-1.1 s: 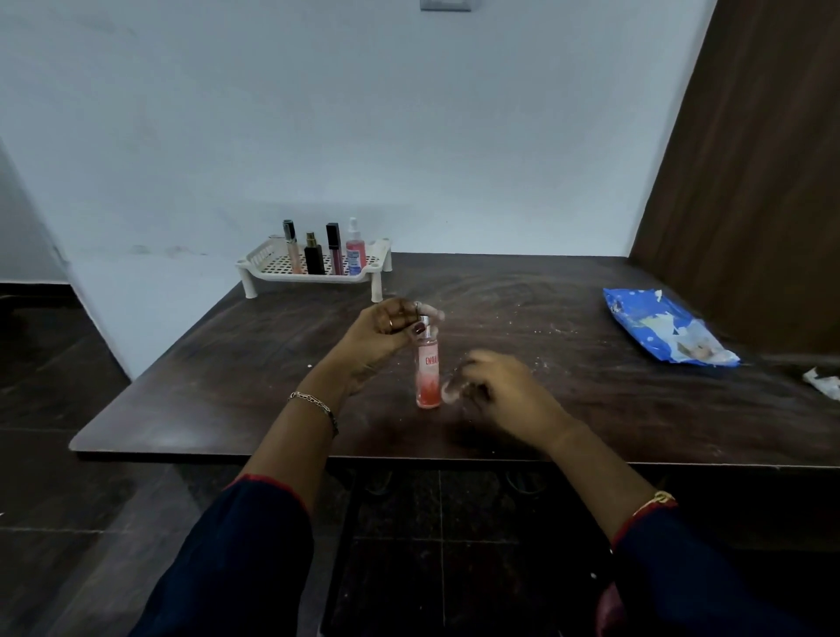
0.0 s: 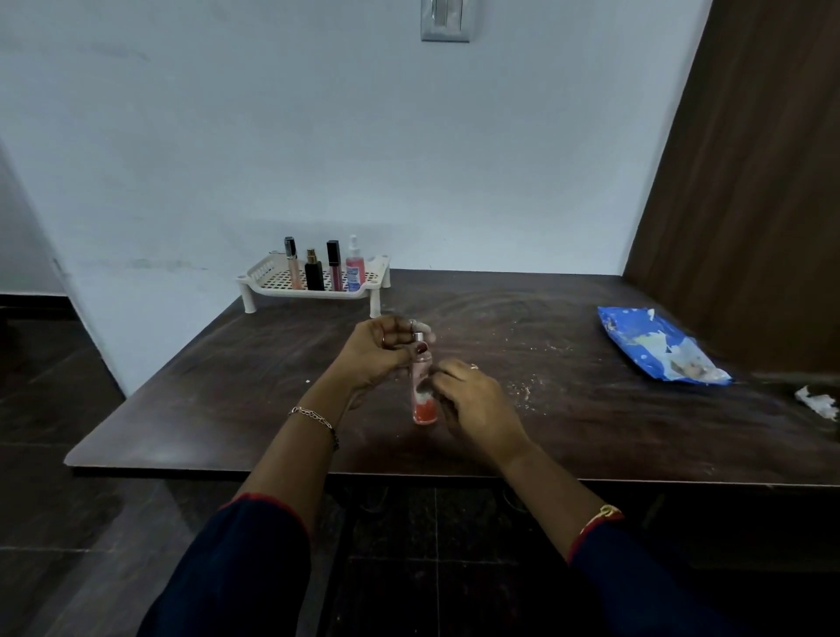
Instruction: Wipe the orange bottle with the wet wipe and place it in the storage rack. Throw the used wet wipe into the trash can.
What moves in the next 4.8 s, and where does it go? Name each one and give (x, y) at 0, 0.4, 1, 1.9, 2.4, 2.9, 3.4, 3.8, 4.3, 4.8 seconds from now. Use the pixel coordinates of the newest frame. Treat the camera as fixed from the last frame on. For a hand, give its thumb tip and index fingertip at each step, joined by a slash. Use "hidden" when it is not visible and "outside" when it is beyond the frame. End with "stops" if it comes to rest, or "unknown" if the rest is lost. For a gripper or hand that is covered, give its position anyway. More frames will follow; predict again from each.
orange spray bottle: (423, 384) (393, 365) (256, 257) (269, 258) (274, 262) (272, 262) (274, 263) (276, 265) (276, 265) hidden
crumpled white wet wipe: (427, 386) (424, 410) (344, 326) (327, 314) (333, 313) (337, 315) (342, 296) (393, 281) (611, 353) (814, 602)
left hand: (425, 350)/(428, 332) (385, 329)/(383, 314) (254, 224)/(246, 217) (269, 234)/(266, 225) (277, 241)/(273, 234) (273, 227)/(274, 234) (266, 222)/(256, 200) (385, 244)/(388, 267) (599, 364)/(613, 347) (811, 602)/(812, 593)
right hand: (433, 394)/(423, 388) (438, 407)/(425, 405) (352, 323)/(342, 321) (334, 311)/(324, 304) (340, 313)/(329, 305) (342, 314)/(333, 307) (344, 294)/(345, 287) (392, 284)/(397, 281) (614, 360)/(620, 358) (830, 620)/outside

